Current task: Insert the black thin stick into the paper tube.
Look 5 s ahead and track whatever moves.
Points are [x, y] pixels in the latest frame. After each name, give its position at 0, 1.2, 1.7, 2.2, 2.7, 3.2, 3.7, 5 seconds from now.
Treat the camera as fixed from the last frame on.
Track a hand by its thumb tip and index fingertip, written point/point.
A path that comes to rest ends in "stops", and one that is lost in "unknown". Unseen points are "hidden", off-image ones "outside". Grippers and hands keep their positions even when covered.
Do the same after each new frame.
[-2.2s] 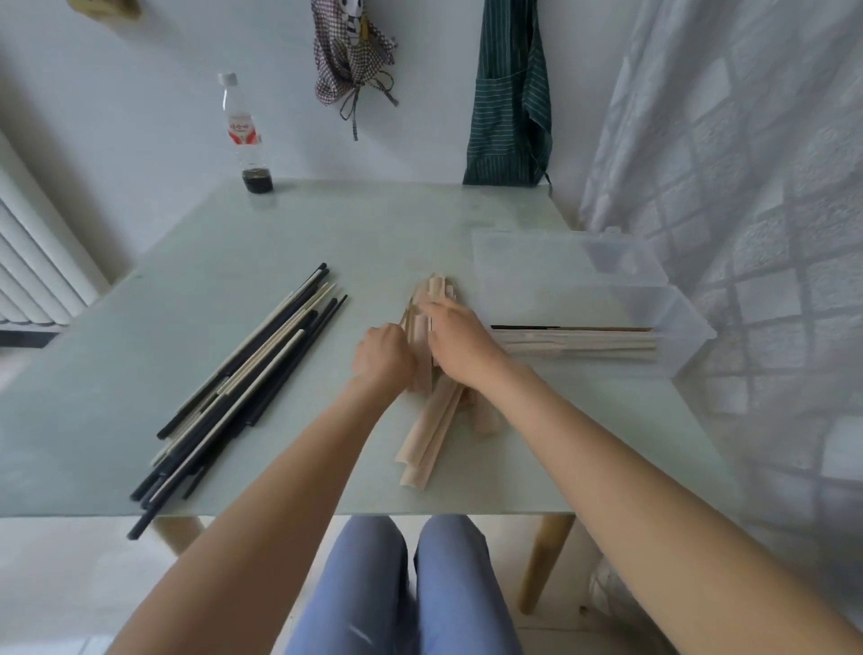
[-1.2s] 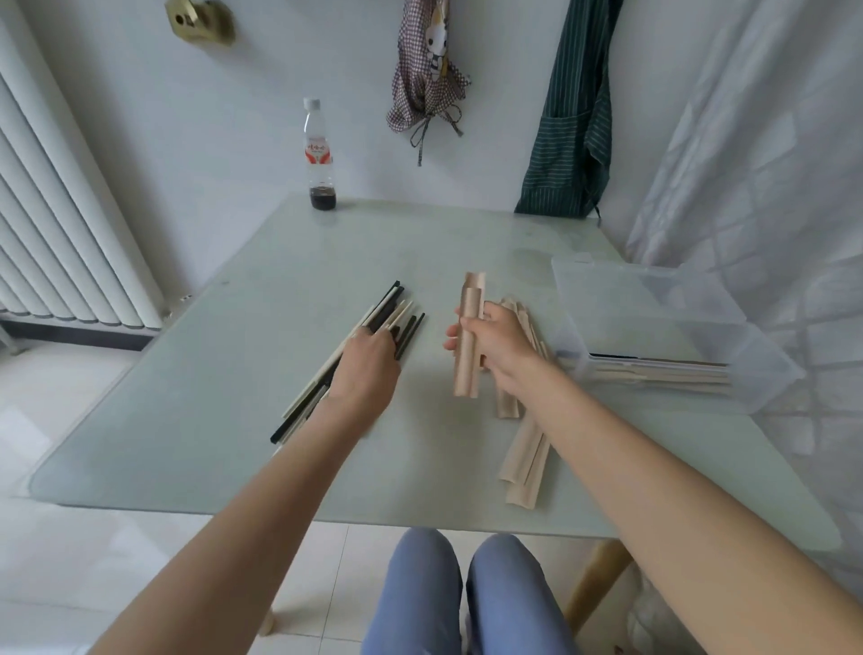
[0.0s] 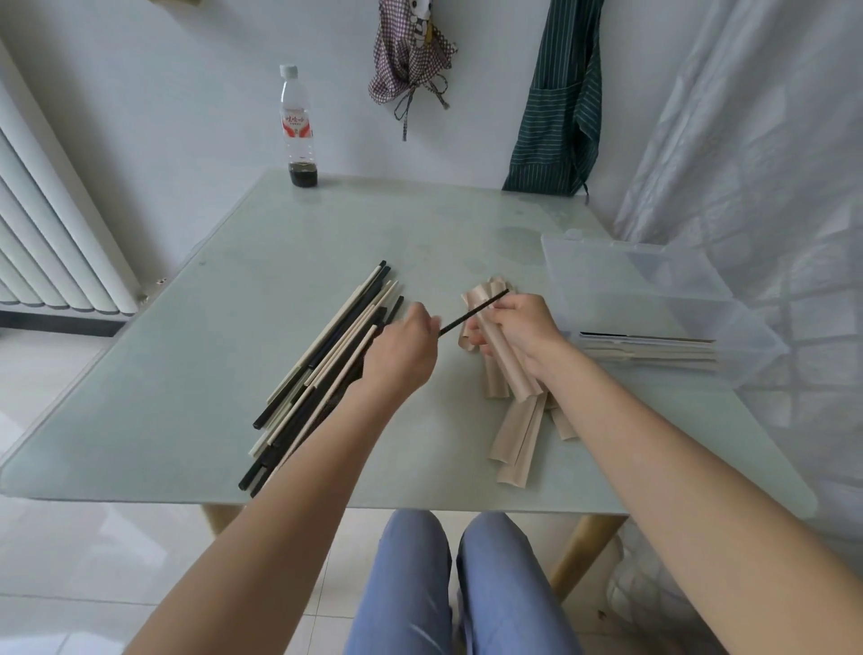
brown paper tube: [503, 346] [487, 339] [491, 330] [497, 334] [495, 335] [494, 335] [511, 329] [518, 334]
black thin stick: [426, 339] [367, 320] [412, 316] [450, 324] [457, 311] [459, 313] [478, 303] [476, 304]
black thin stick: hidden hidden hidden hidden hidden [341, 379] [366, 345] [396, 283]
left hand: [430, 319]/[422, 322] [420, 313]/[410, 309] [419, 309]/[407, 306] [392, 313]/[393, 277] [362, 353]/[368, 353] [364, 367]/[373, 364] [413, 303]/[420, 302] [402, 307]/[415, 287]
right hand: [489, 314]/[476, 307] [457, 334]/[448, 340] [463, 324]/[454, 333] [465, 329]/[458, 337] [465, 314]/[458, 318] [465, 317]/[458, 321] [484, 309]/[478, 313] [480, 311]/[473, 313]

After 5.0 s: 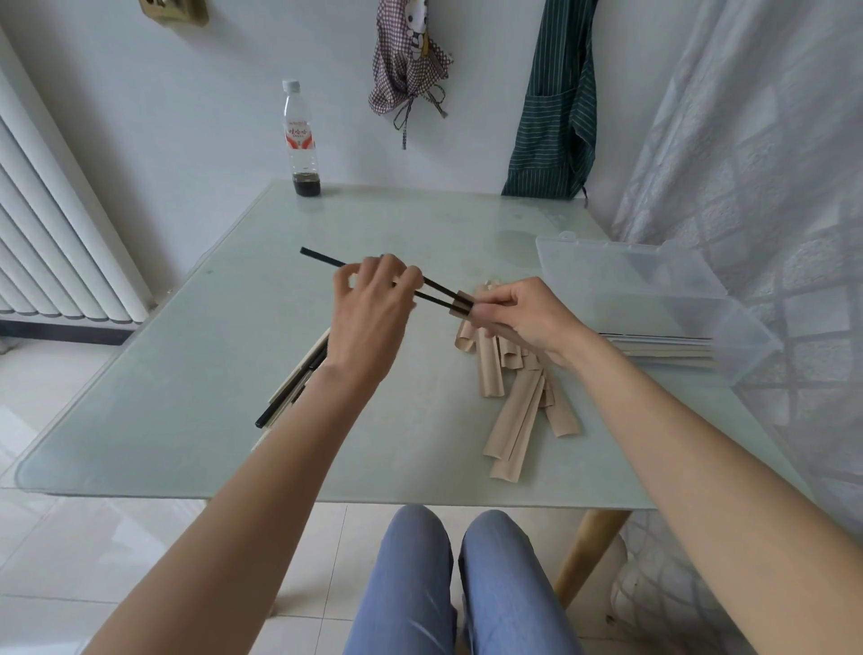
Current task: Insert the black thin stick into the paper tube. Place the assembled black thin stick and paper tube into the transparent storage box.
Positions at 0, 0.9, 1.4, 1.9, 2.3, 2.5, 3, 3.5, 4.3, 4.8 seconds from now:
brown paper tube: [510, 332] [510, 340] [508, 335] [513, 331] [512, 330] [526, 322] [651, 300] [674, 329] [661, 341] [661, 341]
black thin stick: [469, 304] [465, 306] [468, 315] [474, 315] [472, 314] [486, 308] [612, 290] [639, 319] [624, 334] [624, 334]
black thin stick: [391, 285] [434, 305] [449, 314] [468, 319] [470, 318] [485, 313] [610, 294] [637, 322] [624, 339] [624, 339]
brown paper tube: hidden hidden hidden hidden hidden hidden hidden hidden [475, 318] [437, 300]
left hand: [397, 308]/[409, 289] [397, 306]/[411, 296] [389, 306]/[407, 305] [416, 312]/[420, 310] [409, 314]/[415, 314] [434, 316]/[433, 284] [574, 282]/[557, 271] [599, 318]/[598, 309] [457, 328]/[451, 342] [436, 327]/[435, 334]
right hand: [473, 311]/[467, 313] [472, 320]/[464, 322] [475, 318]/[469, 324] [477, 314]/[471, 327] [474, 312]/[469, 327] [483, 306]/[481, 318] [599, 300]/[596, 301] [636, 329]/[626, 326] [498, 312]/[488, 290] [479, 336]/[483, 326]

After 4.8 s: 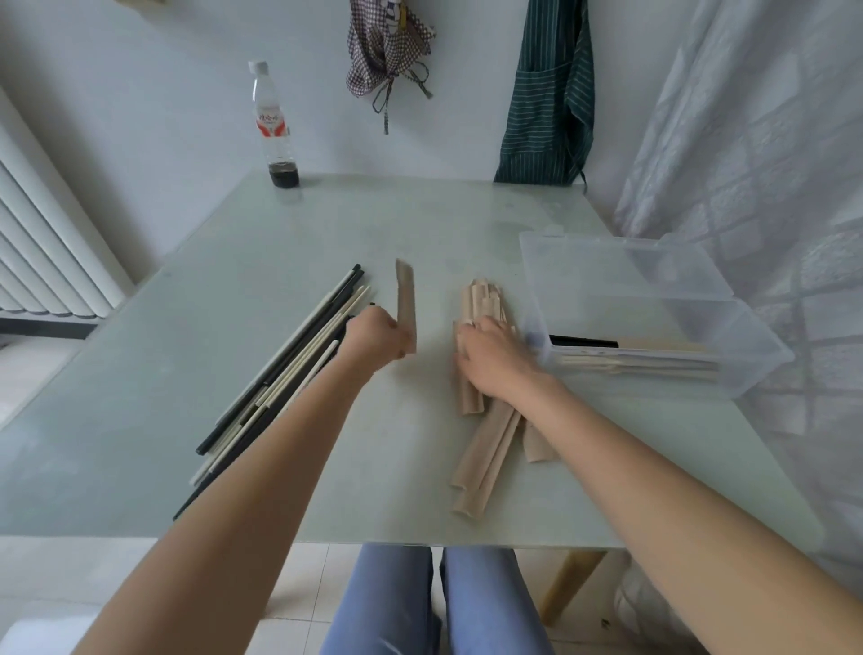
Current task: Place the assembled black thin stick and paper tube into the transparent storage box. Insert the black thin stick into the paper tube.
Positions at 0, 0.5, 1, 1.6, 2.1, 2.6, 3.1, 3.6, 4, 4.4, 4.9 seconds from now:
brown paper tube: [406, 307] [407, 297] [408, 303] [445, 305] [486, 297] [490, 294] [495, 292] [507, 294] [498, 294] [494, 286] [501, 292]
black thin stick: hidden hidden hidden [355, 339] [323, 317] [325, 309] [329, 313] [334, 303] [337, 306] [351, 301] [398, 304]
left hand: [405, 337]/[402, 345] [335, 357]/[330, 356] [312, 372]/[324, 358] [346, 343]/[355, 346] [364, 309]/[369, 310] [373, 301]/[364, 300] [377, 305]/[369, 302] [385, 300]/[376, 298] [387, 298]/[378, 299] [388, 288]/[384, 292] [384, 295]/[385, 299]
right hand: [454, 346]/[460, 333] [392, 303]/[404, 319] [396, 308]/[395, 320] [430, 310]/[427, 319] [466, 295]/[461, 298] [465, 292]/[463, 295] [467, 291]/[463, 293] [468, 290]/[468, 295] [460, 288]/[458, 292] stops

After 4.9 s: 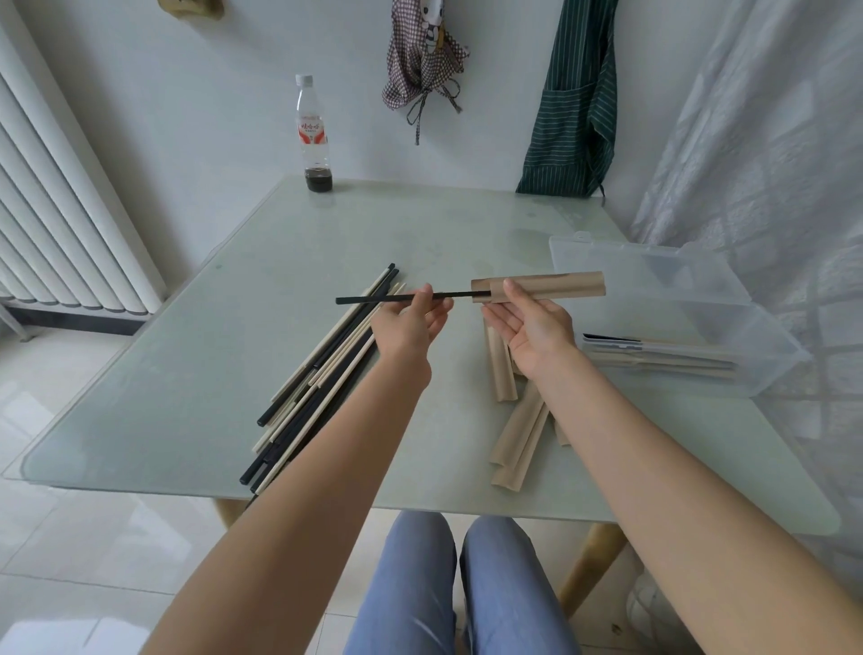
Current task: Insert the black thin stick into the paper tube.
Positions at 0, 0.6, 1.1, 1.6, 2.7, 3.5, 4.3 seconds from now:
brown paper tube: [539, 286] [531, 288] [489, 297] [506, 318] [497, 334] [517, 329] [516, 343]
black thin stick: [442, 296] [478, 294] [445, 298] [453, 309] [447, 318] [476, 304] [473, 315]
black thin stick: hidden hidden hidden hidden [342, 374] [404, 281] [373, 264]
left hand: [431, 287]/[430, 291] [427, 282]/[429, 287] [421, 290]/[421, 289] [402, 286]/[410, 290] [358, 369]/[369, 355] [410, 275]/[411, 282] [415, 277]/[424, 285]
right hand: [501, 283]/[501, 286] [492, 281]/[494, 284] [477, 285]/[483, 302] [462, 312]/[463, 311] [455, 325]/[456, 327] [482, 306]/[484, 313] [478, 328]/[475, 328]

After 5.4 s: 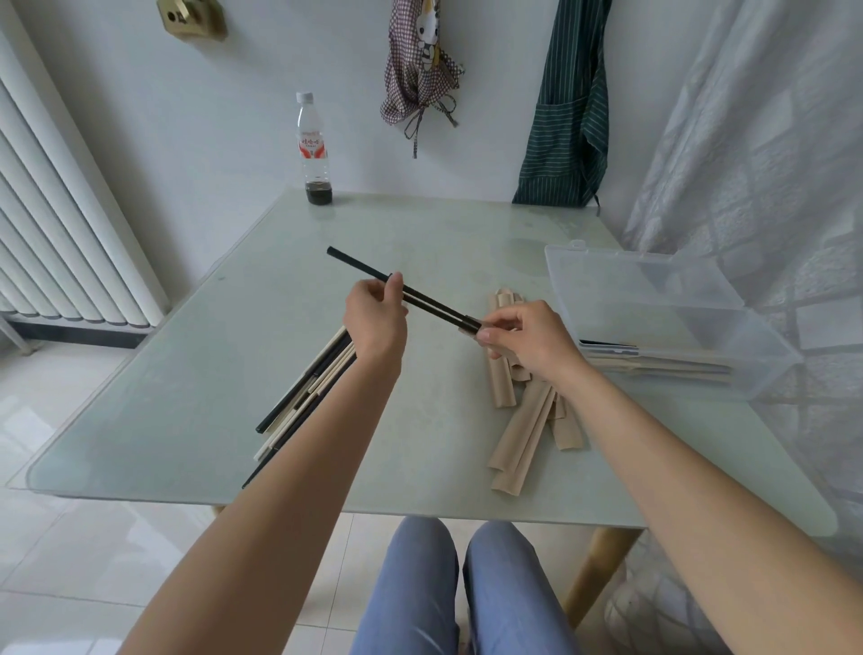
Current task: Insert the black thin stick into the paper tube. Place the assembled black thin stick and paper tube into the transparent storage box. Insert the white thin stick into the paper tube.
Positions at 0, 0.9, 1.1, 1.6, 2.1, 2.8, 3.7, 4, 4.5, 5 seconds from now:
brown paper tube: [519, 343] [532, 322] [529, 319] [626, 290] [702, 336] [676, 351] stops
black thin stick: [473, 321] [479, 310] [475, 304] [580, 280] [660, 327] [633, 344] stops
black thin stick: [422, 305] [473, 317] [473, 309] [582, 286] [663, 331] [633, 348] stops
brown paper tube: hidden hidden hidden [508, 363] [510, 363] [512, 362] [444, 312] [435, 311] [467, 327] [470, 337]
white thin stick: hidden hidden hidden hidden hidden hidden hidden [347, 375] [372, 341] [405, 300]
left hand: [392, 269]/[392, 286] [394, 281]/[375, 283] [393, 281]/[404, 293] [486, 266]/[495, 272] [581, 310]/[573, 306] [504, 364]/[473, 362] [343, 363]/[352, 362] [357, 350]/[353, 357] [422, 310]/[430, 309] [423, 268]/[434, 277]
right hand: [481, 334]/[477, 335] [482, 316]/[475, 316] [480, 309]/[471, 311] [578, 280]/[567, 283] [671, 328]/[646, 332] [527, 321]/[505, 316] [443, 307]/[426, 322] [444, 299]/[419, 315] [470, 324]/[471, 293] [452, 325]/[453, 322]

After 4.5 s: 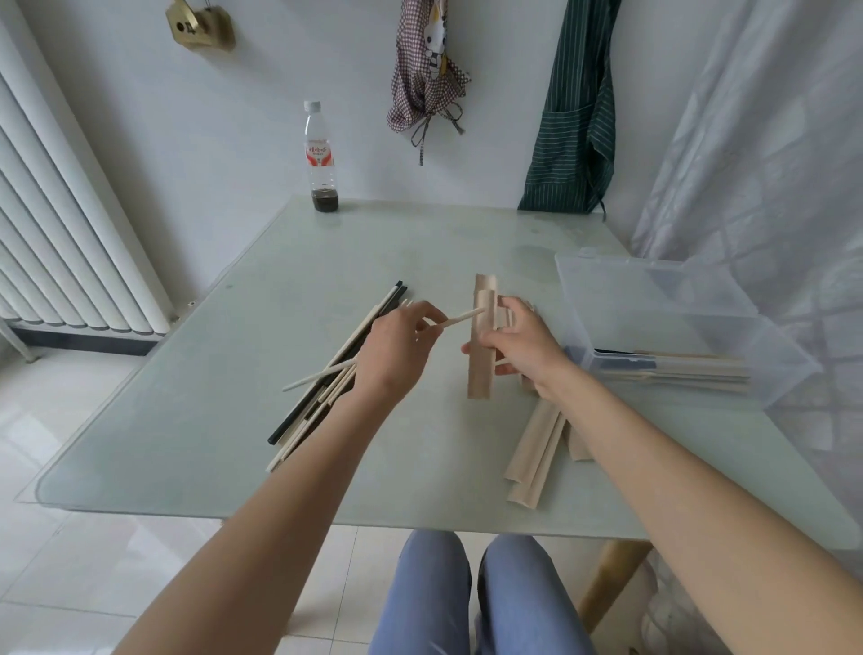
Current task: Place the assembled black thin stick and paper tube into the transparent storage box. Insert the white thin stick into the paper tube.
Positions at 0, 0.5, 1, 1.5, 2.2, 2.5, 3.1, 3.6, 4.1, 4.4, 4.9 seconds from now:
brown paper tube: [483, 338] [488, 349] [483, 344] [498, 346] [510, 370] [512, 371] [511, 364] [506, 356] [499, 361] [462, 370] [448, 367]
white thin stick: [384, 351] [419, 310] [438, 269] [387, 301] [378, 287] [374, 285] [399, 278] [447, 319] [459, 326] [430, 329] [425, 323]
left hand: [434, 319]/[442, 318] [437, 278]/[447, 287] [440, 258]/[452, 256] [392, 289]/[406, 290] [394, 283]/[395, 271] [390, 281]/[392, 269] [423, 283]/[431, 274] [446, 291]/[455, 292] [430, 292]/[433, 297] [356, 354]/[376, 350] [351, 374]/[348, 371]
right hand: [482, 334]/[483, 302] [465, 335]/[466, 332] [459, 328]/[456, 322] [491, 320]/[473, 331] [488, 343]/[475, 348] [490, 341]/[478, 349] [487, 329]/[471, 339] [481, 325]/[471, 332] [473, 324]/[462, 335] [438, 328]/[432, 337] [434, 328]/[426, 328]

